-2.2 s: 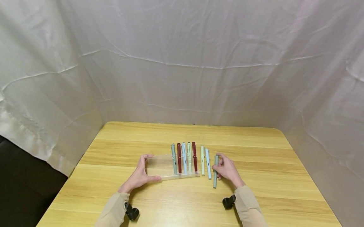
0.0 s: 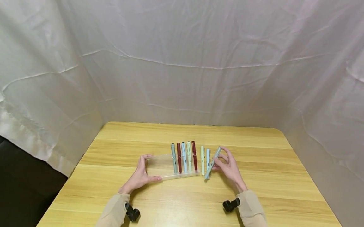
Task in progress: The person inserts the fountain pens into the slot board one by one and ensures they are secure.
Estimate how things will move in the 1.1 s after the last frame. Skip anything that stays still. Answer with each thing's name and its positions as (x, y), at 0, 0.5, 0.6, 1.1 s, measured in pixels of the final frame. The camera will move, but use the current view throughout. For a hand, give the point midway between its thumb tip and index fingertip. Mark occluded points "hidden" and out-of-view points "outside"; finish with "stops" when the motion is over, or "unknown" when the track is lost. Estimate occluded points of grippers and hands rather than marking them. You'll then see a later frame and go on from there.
gray-green fountain pen: (213, 163) (203, 157) (201, 156) (188, 155)
right hand: (218, 153) (209, 147) (206, 146) (192, 145)

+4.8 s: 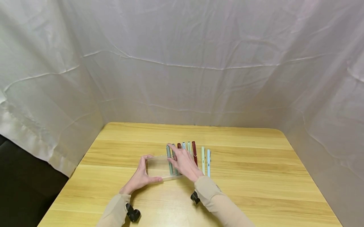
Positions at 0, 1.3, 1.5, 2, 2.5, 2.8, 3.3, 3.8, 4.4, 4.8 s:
right hand: (168, 152) (169, 151) (169, 151) (173, 151) (184, 151) (194, 152) (212, 153) (214, 156) stops

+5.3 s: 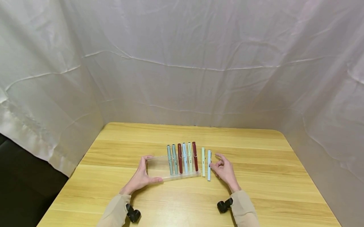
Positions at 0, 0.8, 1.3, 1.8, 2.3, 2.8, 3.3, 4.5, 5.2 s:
right hand: (213, 159) (213, 159) (213, 159) (212, 160) (213, 161) (214, 160) (216, 155) (214, 152) (205, 152)

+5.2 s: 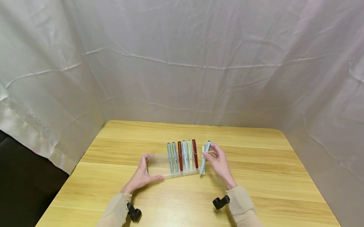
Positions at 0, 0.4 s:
light blue fountain pen: (205, 158) (192, 156)
right hand: (205, 150) (195, 147)

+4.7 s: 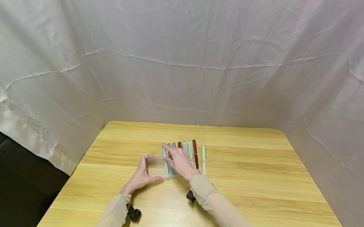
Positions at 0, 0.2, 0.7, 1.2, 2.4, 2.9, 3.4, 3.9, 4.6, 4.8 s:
pale green fountain pen: (204, 161) (204, 161) (204, 161) (204, 161) (204, 161) (204, 161) (205, 162) (209, 167) (206, 167) (208, 169)
right hand: (163, 151) (163, 151) (164, 151) (164, 151) (200, 150) (208, 153) (207, 157) (211, 159) (207, 156) (209, 157)

